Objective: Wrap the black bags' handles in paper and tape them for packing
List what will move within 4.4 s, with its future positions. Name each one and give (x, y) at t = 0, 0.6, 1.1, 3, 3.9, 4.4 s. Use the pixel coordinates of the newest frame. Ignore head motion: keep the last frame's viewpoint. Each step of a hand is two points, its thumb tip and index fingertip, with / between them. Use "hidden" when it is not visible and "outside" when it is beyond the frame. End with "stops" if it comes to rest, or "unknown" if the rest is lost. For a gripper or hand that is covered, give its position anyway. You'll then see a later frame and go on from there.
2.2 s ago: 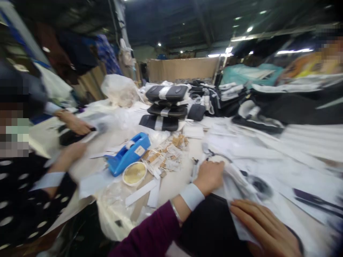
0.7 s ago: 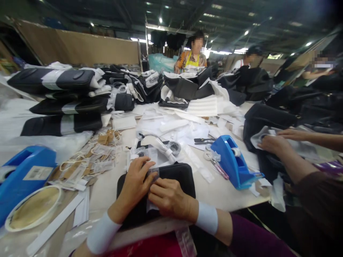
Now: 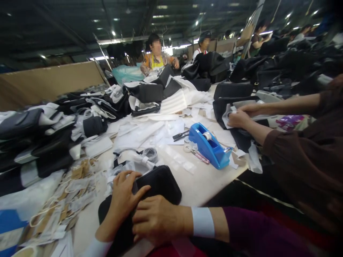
translucent wrapping strip: (135, 189) (141, 199) (142, 198) (134, 202) (136, 202) (137, 200)
left hand: (147, 185)/(142, 177) (151, 191)/(140, 179) (153, 189)/(142, 181) (131, 208)/(131, 188) (127, 201)/(137, 193) (141, 208)/(143, 191)
right hand: (136, 231)/(139, 227) (159, 182)/(163, 153) (157, 175)/(151, 167) (143, 204)/(138, 206) (147, 207)/(141, 214) (140, 231)/(145, 218)

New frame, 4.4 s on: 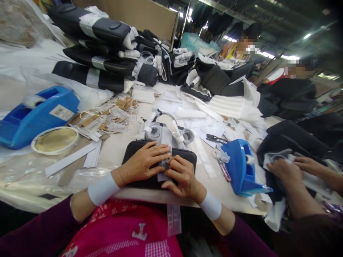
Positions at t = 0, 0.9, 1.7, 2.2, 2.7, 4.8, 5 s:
translucent wrapping strip: (165, 158) (163, 170) (163, 170) (162, 165) (161, 168) hidden hidden
piece of clear tape: hidden hidden hidden hidden hidden (280, 191) (268, 195)
left hand: (163, 167)/(172, 156) (162, 169)/(172, 156) (164, 172)/(172, 158) (164, 170)/(172, 157) (157, 176)/(167, 167) unknown
right hand: (162, 184)/(165, 177) (163, 216)/(155, 211) (157, 235)/(147, 226) (166, 211)/(153, 205) (165, 151)/(163, 157) (290, 197)/(283, 192) (266, 197)/(266, 205)

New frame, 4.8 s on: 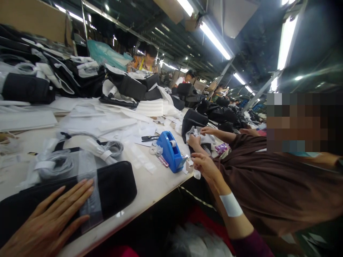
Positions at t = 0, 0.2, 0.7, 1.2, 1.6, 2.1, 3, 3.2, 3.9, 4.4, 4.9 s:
translucent wrapping strip: hidden hidden (82, 200) (81, 202) (82, 201) (85, 199) (91, 195) (87, 196) (83, 203) (82, 202) (82, 195)
piece of clear tape: (188, 157) (186, 163) (118, 177) (79, 179) hidden hidden hidden hidden hidden hidden hidden
piece of clear tape: hidden hidden hidden hidden hidden hidden (188, 160) (184, 168) (76, 183) (77, 189) hidden
right hand: (190, 158)/(190, 157) (185, 166)/(187, 170) (126, 175)/(127, 184) (78, 175)/(86, 174) (84, 170)/(78, 168) (135, 137)/(129, 135) (187, 161)/(188, 161) (185, 166)/(187, 171) (74, 179)/(84, 180) (66, 182)/(77, 181) (70, 163)/(69, 159)

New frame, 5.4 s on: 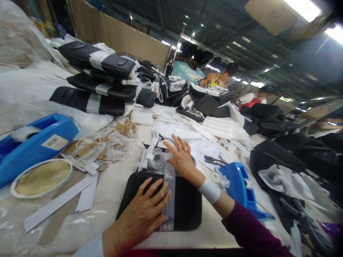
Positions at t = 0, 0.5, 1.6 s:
left hand: (165, 216)/(174, 196) (147, 186)/(146, 167) (132, 127)/(134, 128)
right hand: (171, 160)/(165, 144) (199, 181)/(203, 172) (194, 122)/(190, 122)

